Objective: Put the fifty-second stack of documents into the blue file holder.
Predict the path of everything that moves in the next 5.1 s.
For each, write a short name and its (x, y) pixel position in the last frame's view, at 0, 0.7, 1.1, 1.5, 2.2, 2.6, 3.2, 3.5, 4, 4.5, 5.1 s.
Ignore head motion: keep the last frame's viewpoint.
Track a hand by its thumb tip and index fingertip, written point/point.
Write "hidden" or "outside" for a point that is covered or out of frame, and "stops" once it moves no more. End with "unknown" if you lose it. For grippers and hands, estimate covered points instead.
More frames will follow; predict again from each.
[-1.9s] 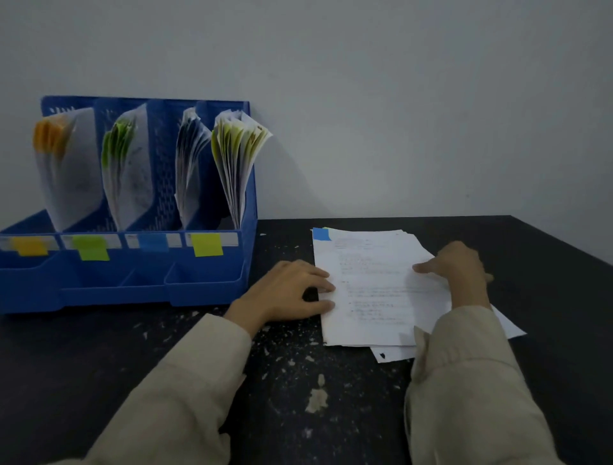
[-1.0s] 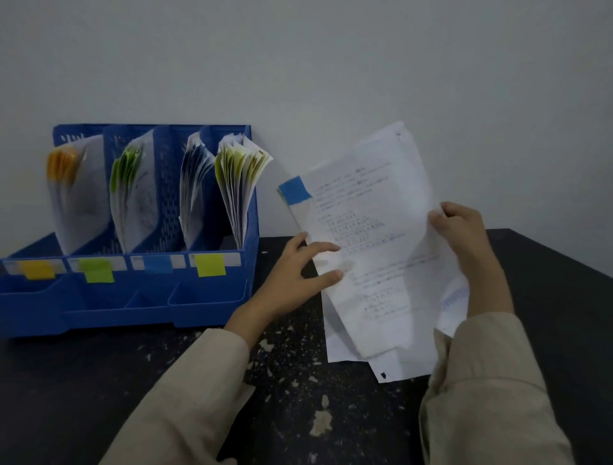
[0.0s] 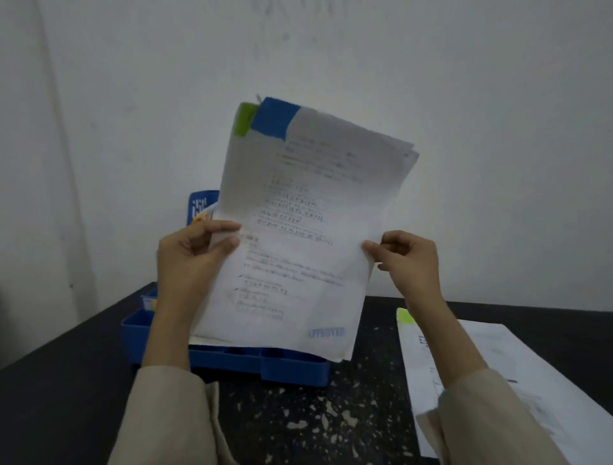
white document with blue tab: (297, 230) (405, 286) (431, 296) (404, 311) (323, 276) (310, 273) (197, 234) (189, 220) (167, 220) (247, 188) (298, 212)
illustrated sheet with green tab: (238, 149) (312, 219) (341, 232) (525, 339) (467, 352) stops
left hand: (241, 239)/(241, 224) (324, 260)/(324, 248) (367, 265)/(342, 247) (334, 258)/(328, 227) (272, 237)/(268, 219) (272, 230)/(273, 218) (152, 271)/(143, 253) (143, 261)/(127, 241) (116, 259)/(94, 240) (221, 214)/(223, 230) (302, 283)/(296, 250)
right hand: (364, 240)/(376, 238) (469, 248)/(472, 235) (506, 266)/(501, 260) (514, 279)/(518, 269) (466, 285)/(461, 275) (332, 190)/(334, 188) (228, 144)/(234, 147) (217, 131)/(222, 129) (197, 162)/(199, 99) (240, 177)/(274, 125) (325, 196)/(321, 194)

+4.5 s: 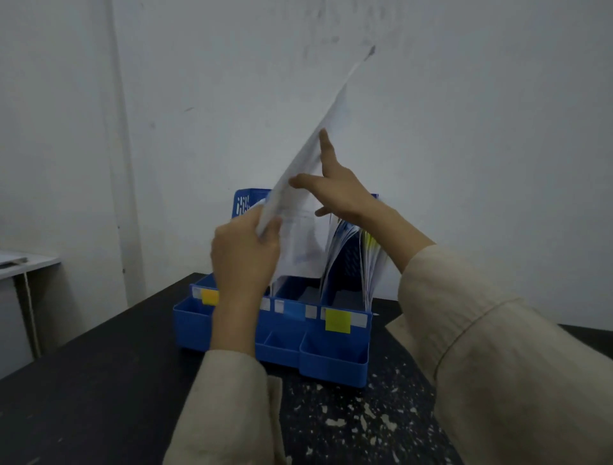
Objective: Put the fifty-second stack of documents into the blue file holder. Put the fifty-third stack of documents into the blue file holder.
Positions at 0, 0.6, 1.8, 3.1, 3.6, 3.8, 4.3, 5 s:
white document with blue tab: (299, 187) (345, 212) (341, 221) (337, 237) (335, 233) (338, 223) hidden hidden
illustrated sheet with green tab: (527, 367) (527, 367) (527, 367) (527, 367) (527, 367) (527, 367) (527, 367) (550, 411)
left hand: (274, 211)/(275, 226) (345, 283)/(339, 250) (279, 282)/(280, 266) (279, 284)/(282, 267) (281, 280)/(286, 267) (284, 269)/(293, 257) (428, 287)/(442, 280) (478, 429)/(480, 401)
right hand: (293, 176)/(326, 127) (373, 198)/(371, 195) (322, 278)/(316, 264) (321, 292)/(316, 287) (317, 292)/(314, 287) (323, 285)/(313, 277) (480, 295)/(472, 291) (598, 390)/outside

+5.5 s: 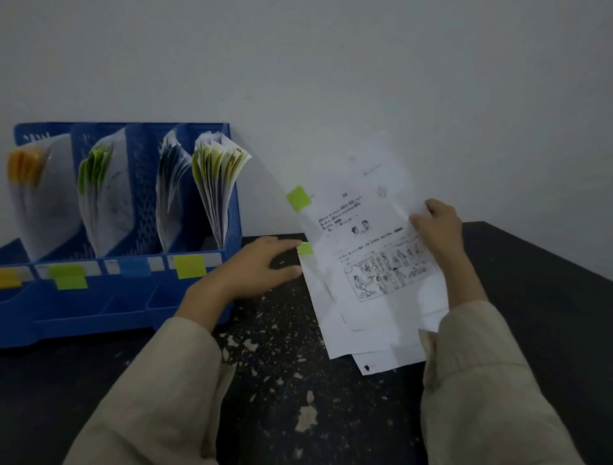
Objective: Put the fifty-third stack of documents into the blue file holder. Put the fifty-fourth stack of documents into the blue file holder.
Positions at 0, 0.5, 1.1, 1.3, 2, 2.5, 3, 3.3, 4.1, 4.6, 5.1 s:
illustrated sheet with green tab: (372, 240) (314, 198) (61, 183) outside outside outside (18, 106) (67, 156) (75, 189) (102, 148) (106, 178)
left hand: (302, 266)/(307, 238) (264, 219)/(273, 198) outside outside outside outside (41, 177)/(34, 145) (80, 198)/(65, 195) (71, 248)/(70, 240) (111, 261)/(106, 237) (72, 266)/(84, 247)
right hand: (419, 218)/(420, 222) (371, 191)/(367, 188) (196, 186)/(195, 184) (122, 187)/(115, 187) (38, 164)/(47, 95) (45, 199)/(42, 124) (40, 115)/(97, 37) (61, 125)/(117, 39) (101, 152)/(100, 167) (90, 214)/(100, 207) (98, 257)/(108, 247)

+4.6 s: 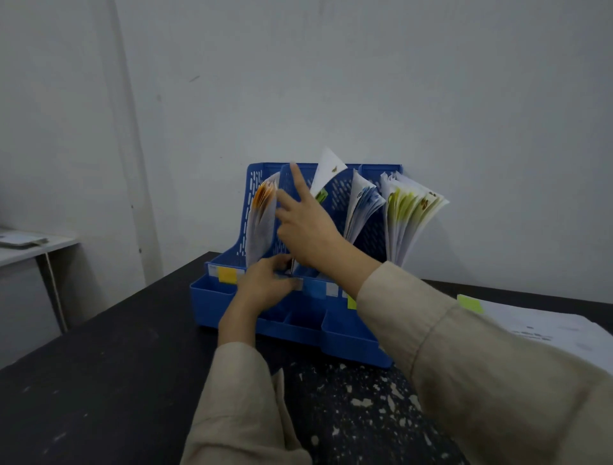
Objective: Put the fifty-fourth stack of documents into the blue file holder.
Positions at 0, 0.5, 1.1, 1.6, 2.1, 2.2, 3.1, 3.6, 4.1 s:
illustrated sheet with green tab: (321, 187) (313, 211) (312, 205) (309, 206) hidden hidden hidden hidden hidden
illustrated sheet with green tab: (546, 334) (546, 334) (546, 334) (546, 334) (546, 334) (546, 334) outside outside (453, 283)
left hand: (299, 279)/(296, 257) (279, 278)/(283, 263) (281, 278)/(282, 265) (311, 233)/(323, 230) (464, 318)/(475, 324) (479, 349)/(484, 352) (504, 402)/(503, 379) (490, 291)/(501, 267) (392, 230)/(431, 232)
right hand: (295, 238)/(299, 232) (290, 273)/(294, 265) (290, 256)/(293, 252) (371, 261)/(356, 249) (583, 309)/(591, 308) outside outside outside (517, 223)/(561, 155)

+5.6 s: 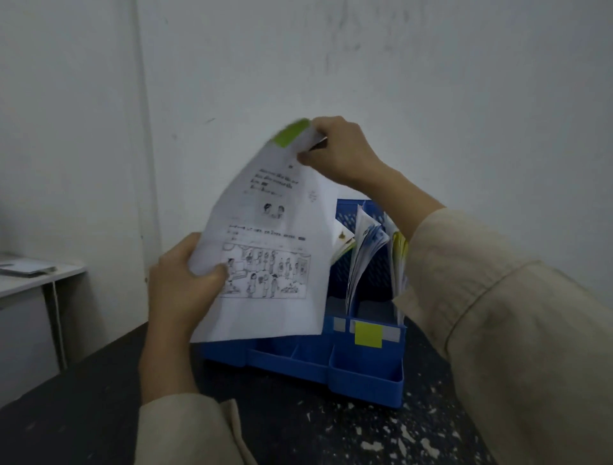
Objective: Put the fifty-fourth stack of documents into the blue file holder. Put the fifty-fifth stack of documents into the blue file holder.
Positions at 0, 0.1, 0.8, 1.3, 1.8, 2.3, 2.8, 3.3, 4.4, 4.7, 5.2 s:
illustrated sheet with green tab: (268, 240) (279, 235) (285, 214) (313, 216) (316, 240) (329, 228) (312, 242) (330, 210) (316, 247) (316, 232) hidden
left hand: (223, 262)/(228, 245) (225, 261)/(238, 241) (214, 214)/(221, 196) (287, 247)/(300, 239) (304, 300)/(307, 318) (263, 305)/(278, 286) (255, 305)/(258, 297) (254, 304)/(258, 297) (255, 305)/(258, 296) (255, 305)/(260, 300) (394, 334)/(397, 340)
right hand: (304, 151)/(306, 148) (320, 149)/(322, 145) (294, 222)/(301, 227) (300, 239)/(304, 230) (328, 206)/(328, 154) (311, 276)/(304, 271) (292, 285)/(290, 279) (304, 256)/(305, 250) (296, 288)/(296, 286) (304, 286)/(286, 277) (484, 293)/(468, 285)

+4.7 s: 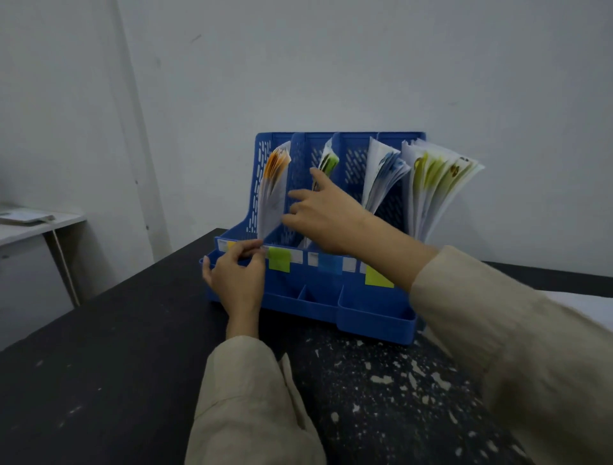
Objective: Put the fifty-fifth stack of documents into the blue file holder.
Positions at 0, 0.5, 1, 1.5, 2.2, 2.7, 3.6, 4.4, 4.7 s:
handwritten sheet with orange tab: (579, 305) (579, 305) (579, 305) outside (591, 213) (280, 192) (213, 114) (264, 150) (267, 191)
left hand: (258, 246)/(263, 240) (409, 272)/(411, 279) (570, 409)/(579, 373) (560, 393)/(568, 358) (442, 214)/(497, 196) (187, 179)/(222, 153) (145, 145)/(162, 100) (250, 190)/(244, 145) (263, 232)/(267, 208)
right hand: (310, 225)/(290, 216) (516, 227)/(497, 219) outside outside outside (365, 191)/(359, 180) (245, 164)/(251, 132) (274, 139)/(259, 126) (275, 182)/(254, 157)

